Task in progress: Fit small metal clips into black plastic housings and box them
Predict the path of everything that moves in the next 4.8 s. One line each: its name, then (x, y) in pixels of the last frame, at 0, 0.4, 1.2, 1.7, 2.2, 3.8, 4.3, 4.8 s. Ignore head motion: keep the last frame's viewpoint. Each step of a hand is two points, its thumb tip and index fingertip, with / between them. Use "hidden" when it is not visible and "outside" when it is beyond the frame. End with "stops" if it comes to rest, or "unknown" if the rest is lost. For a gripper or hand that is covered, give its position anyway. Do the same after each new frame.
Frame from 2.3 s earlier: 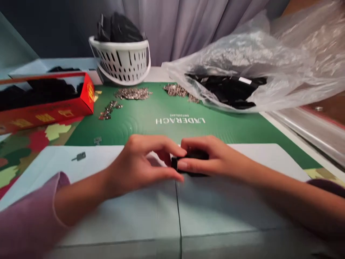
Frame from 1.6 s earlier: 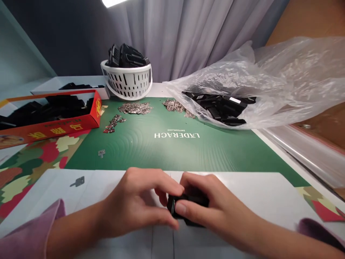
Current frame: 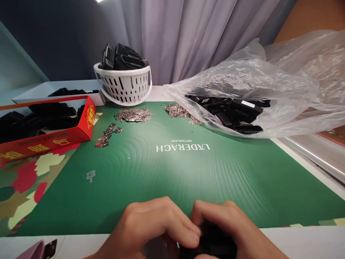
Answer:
black plastic housing with white label: (209, 243) (206, 249) (207, 251) (204, 230) (207, 257) hidden outside (212, 252)
right hand: (185, 255)/(201, 244) (182, 255)/(202, 247) (181, 250)/(199, 247) (180, 234)/(197, 233) (185, 249)/(201, 252) unknown

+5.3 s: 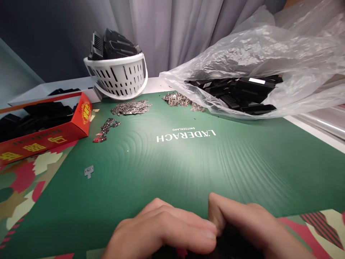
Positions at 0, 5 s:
black plastic housing with white label: (232, 245) (186, 194)

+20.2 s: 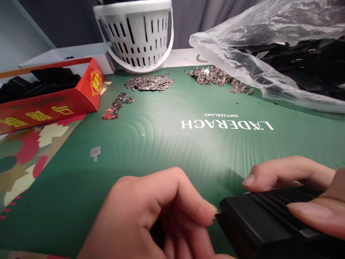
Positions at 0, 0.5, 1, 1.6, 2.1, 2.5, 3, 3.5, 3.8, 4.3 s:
black plastic housing with white label: hidden hidden hidden hidden hidden (204, 209) (237, 191) (217, 159) (209, 149) (208, 152)

